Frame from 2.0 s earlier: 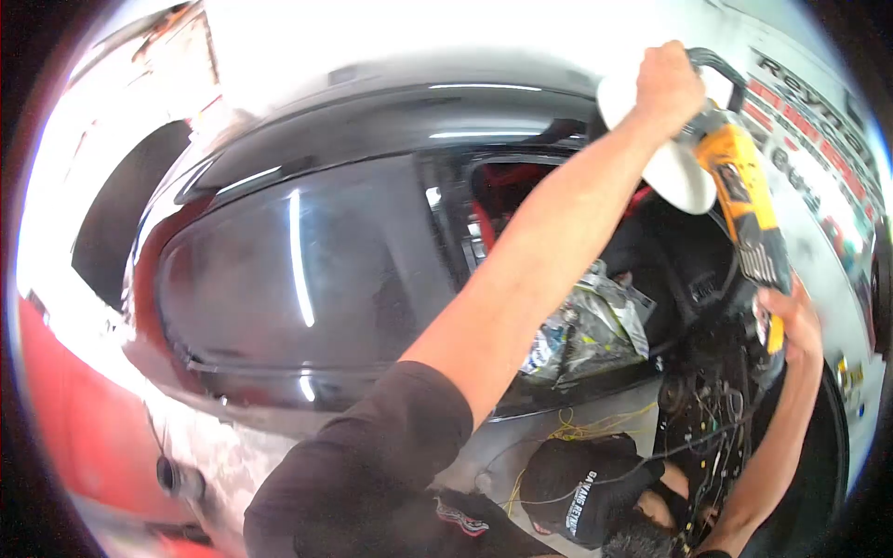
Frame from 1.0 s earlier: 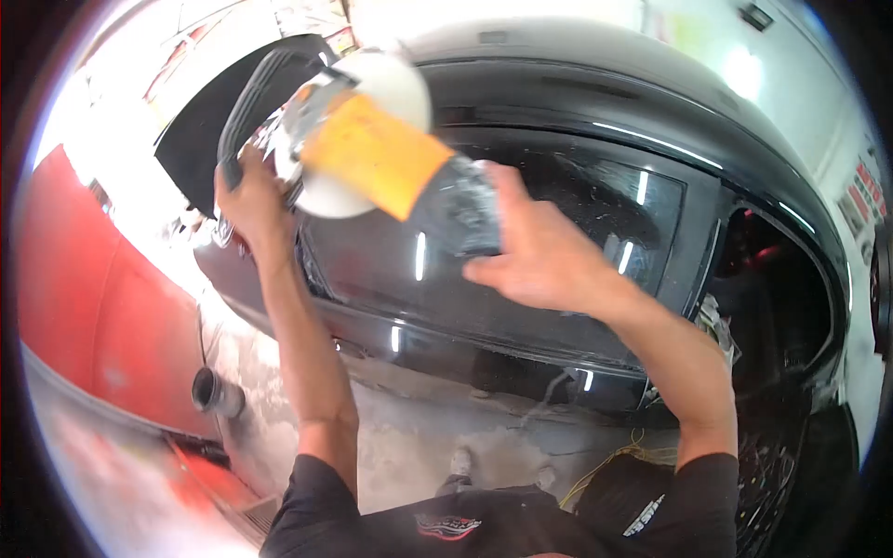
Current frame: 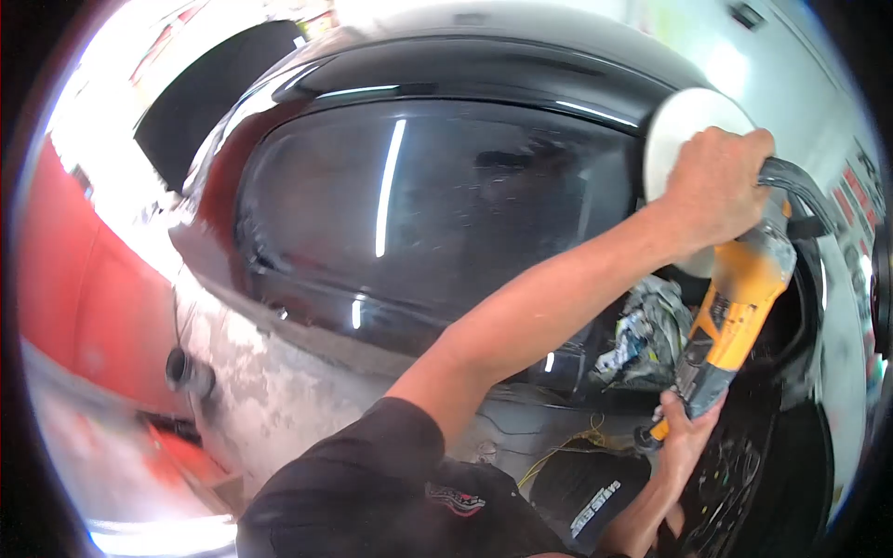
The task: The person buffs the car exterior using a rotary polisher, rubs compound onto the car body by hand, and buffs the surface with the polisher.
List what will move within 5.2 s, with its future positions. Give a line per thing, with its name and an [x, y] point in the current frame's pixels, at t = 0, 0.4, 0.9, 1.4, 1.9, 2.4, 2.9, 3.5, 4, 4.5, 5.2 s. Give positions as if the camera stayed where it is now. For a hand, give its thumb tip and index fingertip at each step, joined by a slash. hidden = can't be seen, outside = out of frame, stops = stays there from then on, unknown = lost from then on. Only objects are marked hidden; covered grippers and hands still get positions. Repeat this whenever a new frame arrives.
orange rotary polisher with white pad: [744, 265] [576, 110] hidden [113, 379] hidden hidden hidden hidden [152, 375] [153, 372] [204, 414]
left hand: [760, 188]/[752, 165] outside unknown
right hand: [662, 398]/[709, 367] [645, 477]/[722, 362] outside outside/[224, 431] unknown

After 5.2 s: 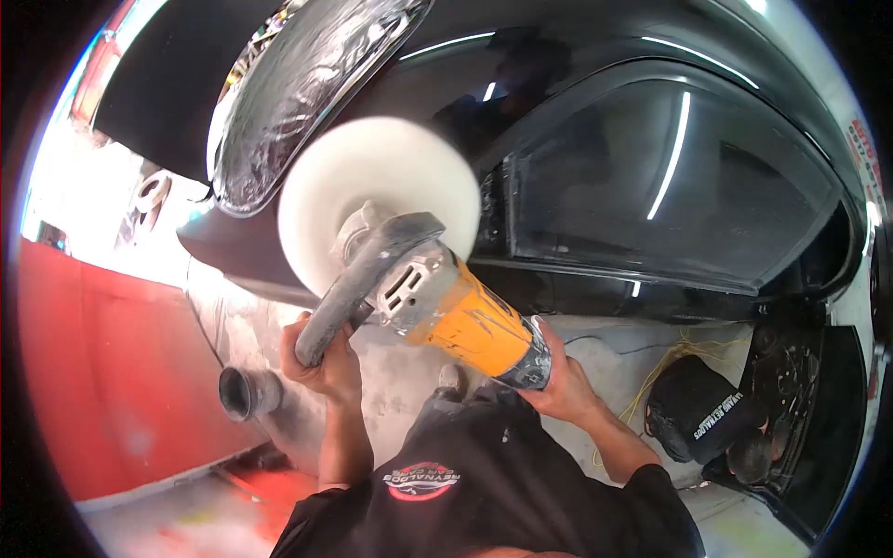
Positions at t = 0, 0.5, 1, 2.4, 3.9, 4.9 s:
orange rotary polisher with white pad: [430, 286] [528, 255] [690, 199] [845, 229] [712, 12] hidden
left hand: [332, 316]/[323, 324] [424, 260]/[410, 262] [693, 160]/[692, 137] unknown
right hand: [521, 387]/[542, 318] [540, 393]/[585, 338] [599, 373]/[655, 322] [763, 338]/[788, 292] [785, 192]/[771, 108] [873, 281]/[871, 239]

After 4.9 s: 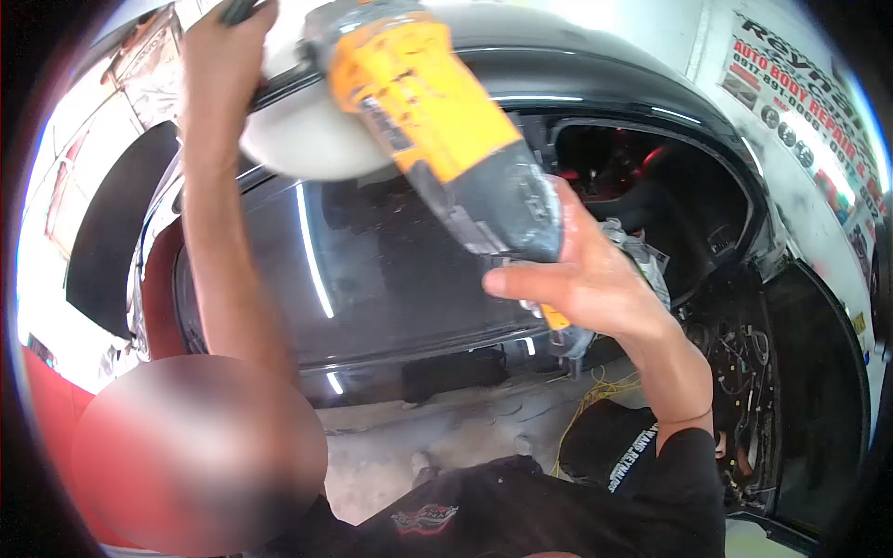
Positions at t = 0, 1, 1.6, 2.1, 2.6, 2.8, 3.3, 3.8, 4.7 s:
orange rotary polisher with white pad: [405, 98] [364, 198] [712, 201] [634, 167] [362, 155] [558, 74] [746, 119] [622, 89] [221, 248]
left hand: [276, 2]/[265, 17] [221, 164]/[220, 164] [716, 112]/[702, 95] [592, 61]/[562, 42] [220, 82]/[209, 92] outside [717, 28]/[701, 17] [536, 2]/[516, 1] [131, 268]/[134, 276]
right hand: [492, 276]/[512, 189] [474, 364]/[502, 268] [669, 327]/[693, 286] [622, 332]/[650, 267] [472, 336]/[486, 236] [630, 248]/[610, 174] [771, 223]/[767, 206] [682, 249]/[684, 182] [361, 334]/[352, 247]

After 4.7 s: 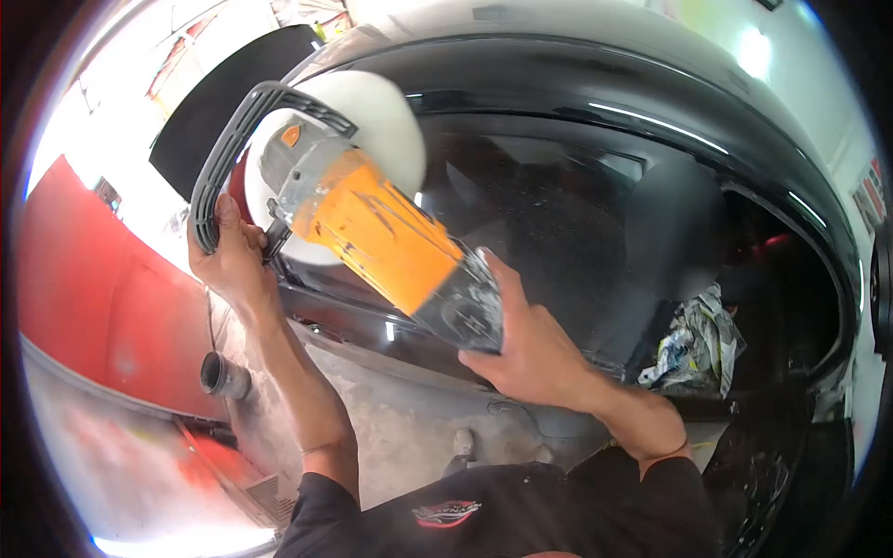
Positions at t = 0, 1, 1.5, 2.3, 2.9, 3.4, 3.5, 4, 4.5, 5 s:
orange rotary polisher with white pad: [349, 209] [657, 309] [483, 283] [808, 367] [306, 207] [271, 194] [322, 189] [714, 210] [279, 107] [202, 213]
left hand: [226, 193]/[228, 200] [557, 280]/[550, 278] [347, 245]/[332, 257] [831, 350]/[848, 332] [226, 190]/[223, 195] [193, 165]/[193, 169] [224, 135]/[216, 132] [700, 59]/[671, 45] [244, 69]/[249, 69] [183, 214]/[185, 213]
right hand: [474, 355]/[497, 259] [622, 475]/[680, 415] [528, 452]/[587, 378] [715, 456]/[747, 429] [407, 355]/[444, 266] [352, 331]/[391, 251] [399, 353]/[448, 270] [658, 427]/[716, 371] [334, 244]/[379, 154] [240, 274]/[237, 217]

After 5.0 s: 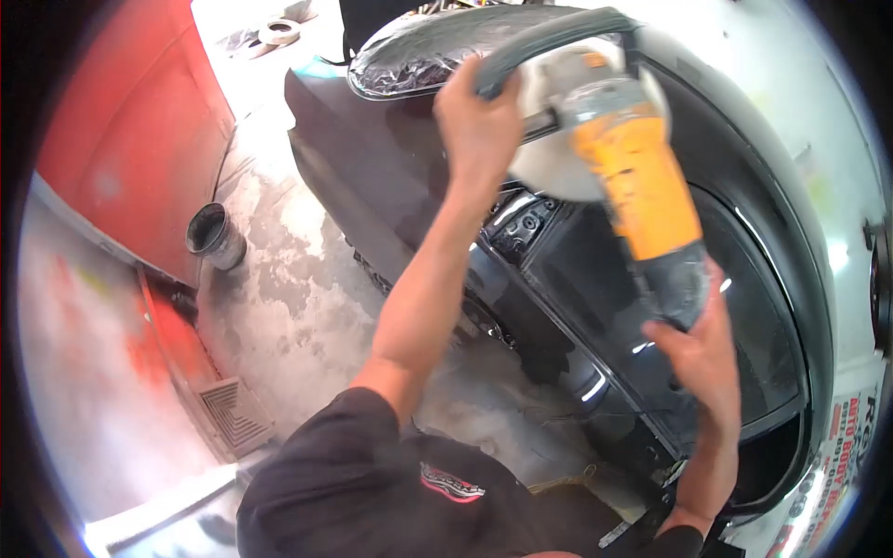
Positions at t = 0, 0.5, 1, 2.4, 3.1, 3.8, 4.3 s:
orange rotary polisher with white pad: [621, 146] [553, 199] [580, 218] [432, 148] [485, 196] [712, 327] [582, 245]
left hand: [510, 66]/[506, 65] [461, 137]/[456, 143] [491, 149]/[484, 148] [375, 98]/[369, 92] [449, 125]/[449, 115] [734, 279]/[757, 266] [551, 172]/[551, 166]
right hand: [652, 323]/[689, 244] [582, 360]/[634, 297] [563, 379]/[628, 329] [396, 283]/[470, 263] [396, 303]/[458, 315] [575, 392]/[624, 402] [505, 373]/[571, 364]

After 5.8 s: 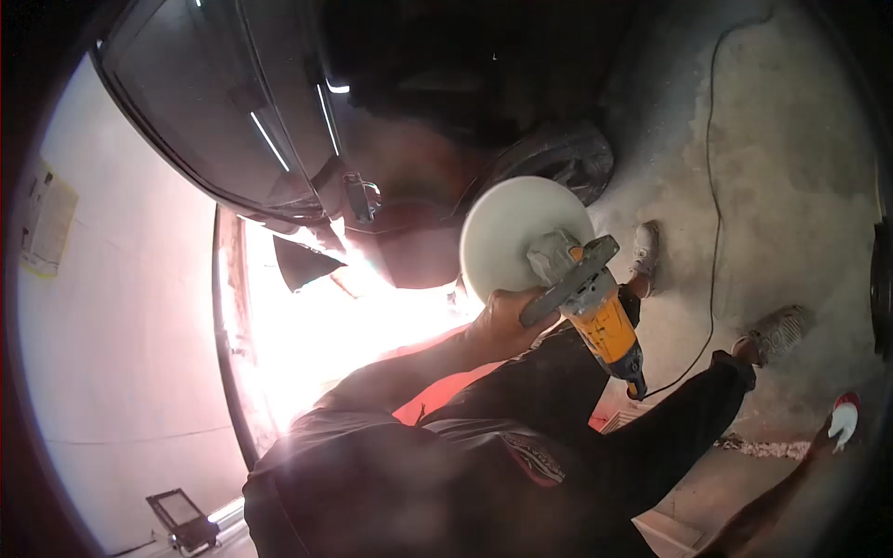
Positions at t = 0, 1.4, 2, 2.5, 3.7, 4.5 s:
orange rotary polisher with white pad: [579, 290] [612, 328] [461, 354] [434, 347] [469, 330] [459, 301]
left hand: [565, 334]/[557, 313] [585, 352]/[577, 332] [453, 358]/[459, 347] [432, 351]/[436, 349] [456, 331]/[456, 325] [443, 319]/[453, 320]
right hand: [836, 417]/[850, 425] [835, 430]/[841, 431] [489, 325]/[510, 319] [316, 295]/[302, 285] [158, 199]/[145, 180] [159, 196]/[143, 179]

